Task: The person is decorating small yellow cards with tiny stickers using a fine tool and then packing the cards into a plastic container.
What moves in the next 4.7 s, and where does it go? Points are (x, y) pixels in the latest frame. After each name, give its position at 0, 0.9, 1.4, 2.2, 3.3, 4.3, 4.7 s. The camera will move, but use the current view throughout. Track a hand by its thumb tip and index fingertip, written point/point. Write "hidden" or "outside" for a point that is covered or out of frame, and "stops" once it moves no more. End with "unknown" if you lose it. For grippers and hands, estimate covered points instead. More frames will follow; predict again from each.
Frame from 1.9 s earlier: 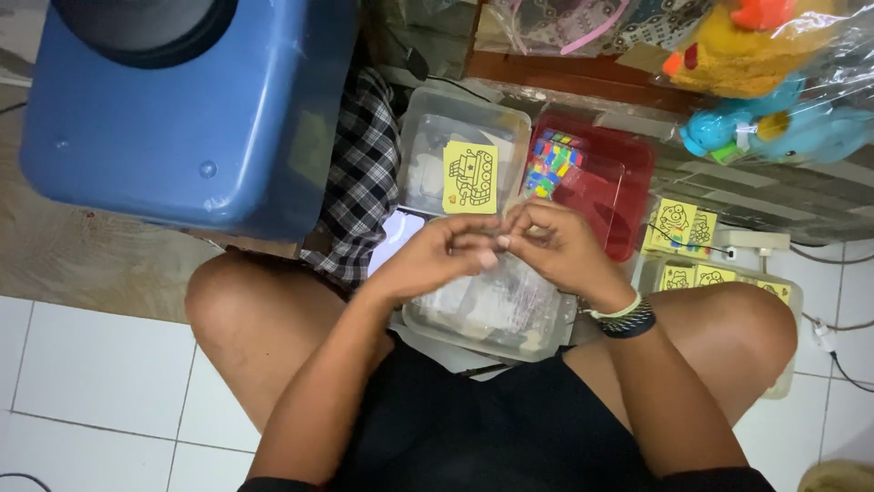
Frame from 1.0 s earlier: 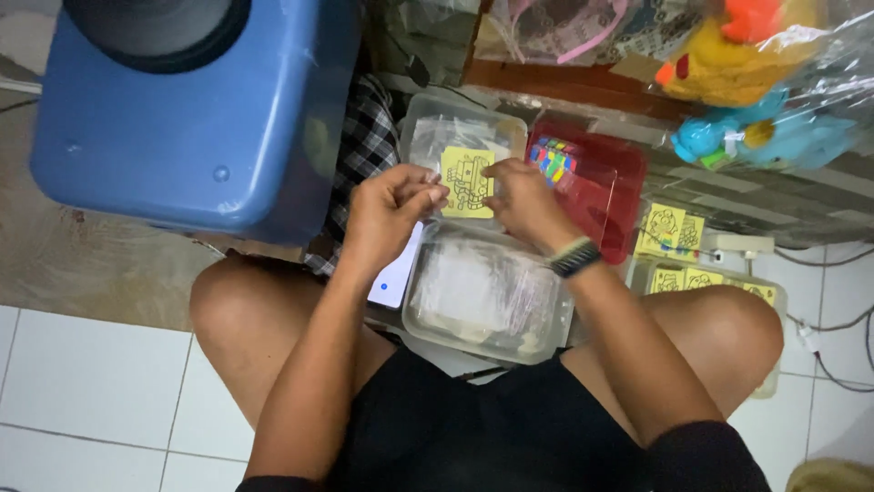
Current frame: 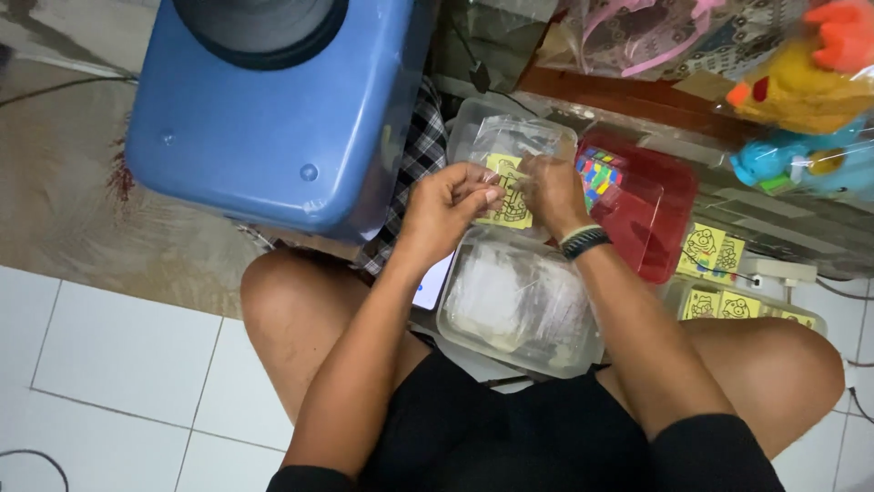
yellow card with tank drawing: (508, 191) (508, 191) (508, 191) (508, 191) (510, 187) (632, 182) (692, 110)
clear plastic sleeve: (511, 167) (513, 172) (520, 173) (521, 174) (517, 168) (523, 165) (527, 181)
left hand: (494, 196)/(497, 180) (494, 195)/(493, 181) (501, 200)/(501, 186) (502, 202)/(504, 187) (502, 196)/(504, 180) (507, 190)/(508, 173) (521, 209)/(522, 199)
right hand: (527, 183)/(522, 171) (519, 185)/(512, 171) (494, 184)/(505, 169) (502, 206)/(508, 177) (500, 226)/(496, 198) (659, 179)/(667, 164) (727, 130)/(745, 120)

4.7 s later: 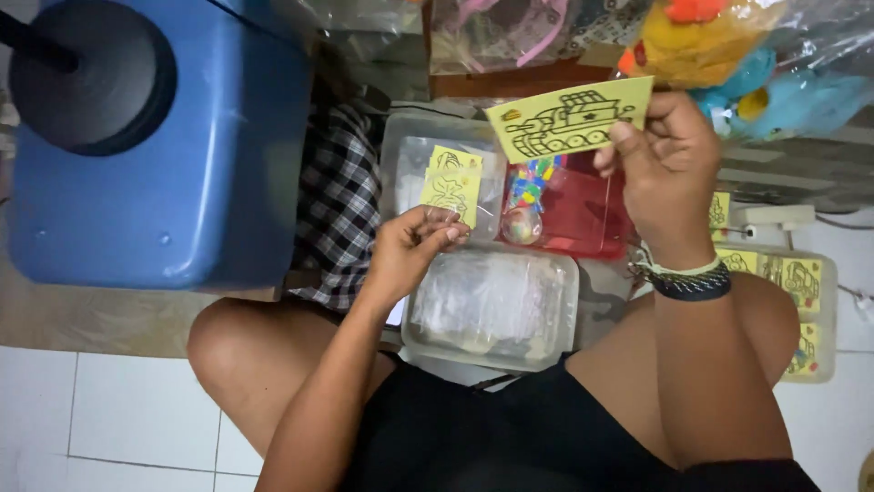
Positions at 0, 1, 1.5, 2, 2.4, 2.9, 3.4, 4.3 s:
yellow card with tank drawing: (571, 119) (498, 175) (486, 190) (462, 219) (458, 229) (450, 249) (452, 257) (434, 210)
clear plastic sleeve: (455, 205) (479, 229) (484, 219) (475, 215) (471, 220) (462, 244) (463, 251) (442, 188)
left hand: (453, 234)/(455, 223) (471, 239)/(477, 223) (465, 239)/(468, 226) (464, 243)/(463, 233) (463, 244)/(458, 240) (466, 245)/(464, 230) (465, 248)/(466, 228) (438, 220)/(431, 214)
right hand: (615, 129)/(628, 117) (547, 161)/(547, 152) (527, 166)/(522, 145) (491, 196)/(490, 180) (496, 212)/(496, 166) (482, 236)/(471, 213) (481, 246)/(476, 231) (515, 249)/(514, 228)

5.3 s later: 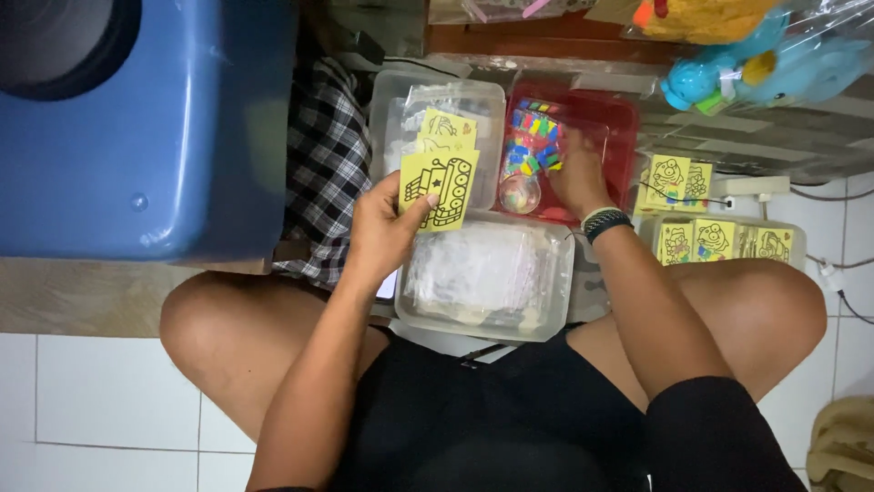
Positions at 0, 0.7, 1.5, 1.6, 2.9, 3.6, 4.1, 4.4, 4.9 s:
yellow card with tank drawing: (437, 190) (447, 195) (483, 209) (481, 208) (425, 152) (423, 149) (433, 171) (472, 183) (486, 199)
clear plastic sleeve: (440, 164) (451, 171) (491, 195) (487, 195) (419, 120) (420, 118) (433, 142) (473, 178) (492, 191)
small multicoloured strip: hidden hidden (552, 135) (532, 152) (451, 165) (449, 165) (454, 186) (479, 197) (488, 209)
thin wooden stick: hidden hidden hidden hidden hidden hidden hidden (575, 140) (527, 172)
left hand: (435, 197)/(430, 192) (444, 203)/(440, 196) (466, 220)/(463, 205) (464, 219)/(460, 205) (431, 160)/(418, 152) (429, 156)/(416, 151) (439, 178)/(429, 172) (458, 198)/(452, 186) (466, 213)/(463, 195)
right hand: (549, 170)/(558, 144) (553, 179)/(549, 160) (549, 146)/(545, 128) (537, 166)/(527, 146) (517, 216)/(517, 189) (531, 205)/(525, 200) (522, 177)/(524, 176) (595, 118)/(619, 112) (536, 156)/(545, 145)

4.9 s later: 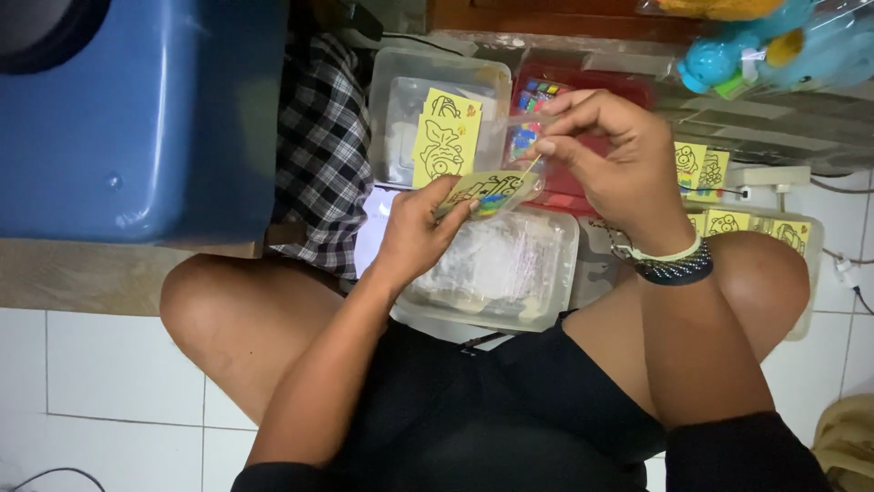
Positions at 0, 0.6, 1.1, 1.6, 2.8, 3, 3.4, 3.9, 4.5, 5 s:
yellow card with tank drawing: (489, 193) (479, 193) (471, 188) (492, 217) (448, 189) (447, 186) (452, 186) (480, 196) (465, 205) (464, 199)
clear plastic sleeve: (496, 184) (483, 181) (474, 178) (487, 199) (449, 173) (447, 171) (454, 164) (479, 193) (465, 205) (464, 199)
small multicoloured strip: (492, 204) (492, 206) (488, 199) (508, 226) (443, 210) (436, 208) (438, 207) (459, 212) (454, 225) (454, 222)
left hand: (469, 207)/(466, 189) (472, 207)/(469, 198) (470, 207)/(462, 179) (451, 186)/(428, 126) (429, 176)/(429, 142) (424, 169)/(424, 136) (432, 168)/(438, 137) (460, 178)/(466, 158) (448, 185)/(445, 174) (446, 177)/(439, 172)
right hand: (541, 149)/(551, 137) (507, 145)/(507, 122) (498, 158)/(499, 173) (503, 156)/(499, 165) (471, 185)/(461, 155) (466, 198)/(453, 182) (498, 157)/(495, 123) (528, 179)/(526, 160) (506, 180)/(500, 158) (505, 175)/(502, 176)

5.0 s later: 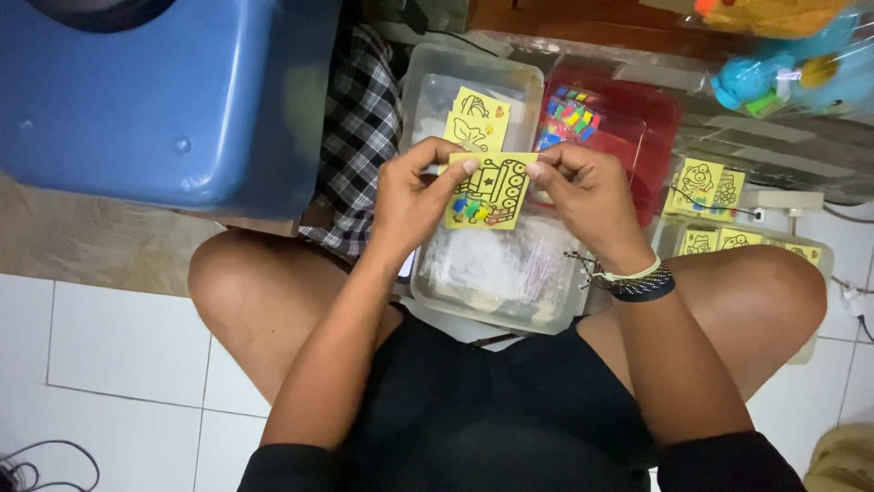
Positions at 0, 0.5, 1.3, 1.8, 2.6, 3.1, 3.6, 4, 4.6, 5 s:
yellow card with tank drawing: (489, 190) (503, 197) (502, 171) (519, 156) (526, 155) (495, 174) (502, 165) (512, 162) (522, 161) (635, 148)
clear plastic sleeve: (489, 190) (503, 197) (502, 171) (519, 156) (526, 155) (495, 174) (502, 165) (512, 162) (522, 161) (635, 148)
small multicoloured strip: (478, 212) (491, 226) (501, 203) (507, 186) (511, 187) (490, 202) (494, 194) (501, 190) (529, 188) (612, 187)
left hand: (474, 166)/(467, 161) (493, 190)/(494, 157) (493, 194)/(489, 169) (497, 196)/(501, 171) (493, 195)/(502, 171) (474, 169)/(476, 148) (475, 164)/(475, 157) (474, 163)/(472, 163) (443, 183)/(439, 187) (446, 228)/(432, 224)
right hand: (532, 169)/(529, 170) (545, 160)/(546, 174) (531, 161)/(540, 157) (545, 141)/(555, 144) (548, 139)/(560, 143) (525, 160)/(533, 157) (533, 155)/(539, 154) (542, 147)/(549, 149) (548, 151)/(545, 152) (631, 147)/(642, 146)

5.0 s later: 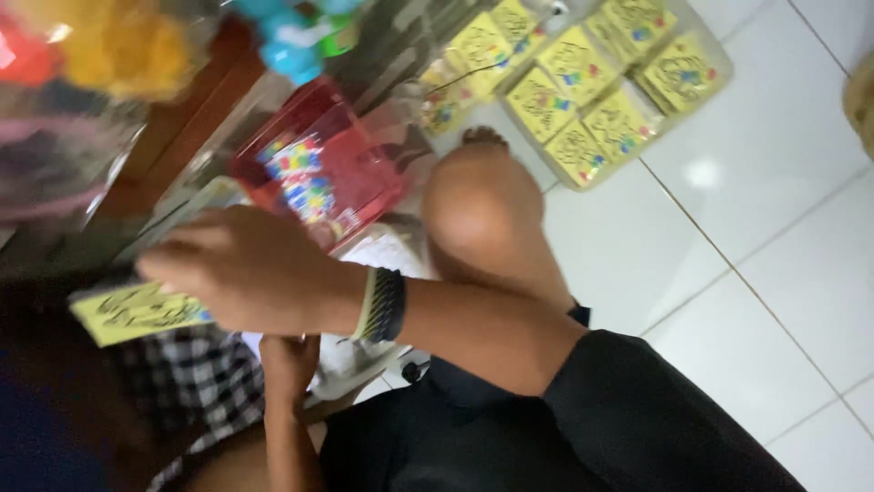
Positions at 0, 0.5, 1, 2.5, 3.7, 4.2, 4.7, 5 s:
yellow card with tank drawing: (143, 310) (377, 40) (592, 170) (573, 132) hidden hidden hidden hidden
clear plastic sleeve: (143, 310) (377, 40) (592, 170) (573, 132) hidden hidden hidden hidden
small multicoloured strip: (205, 316) (407, 102) (588, 188) hidden hidden hidden hidden hidden
clear plastic sleeve: hidden hidden hidden hidden (151, 314) (197, 320) (187, 329) (181, 332)
left hand: (313, 326)/(303, 333) (357, 315)/(339, 280) (357, 318)/(341, 284) (330, 312)/(324, 303) (134, 338)/(99, 324) (173, 328)/(171, 309) (172, 326)/(167, 312) (165, 331)/(158, 318)
right hand: (186, 272)/(176, 276) (444, 48)/(444, 28) (615, 165)/(622, 162) (571, 171)/(572, 165) (166, 287)/(154, 282) (170, 285)/(169, 279) (154, 303)/(153, 287) (157, 308)/(182, 306)

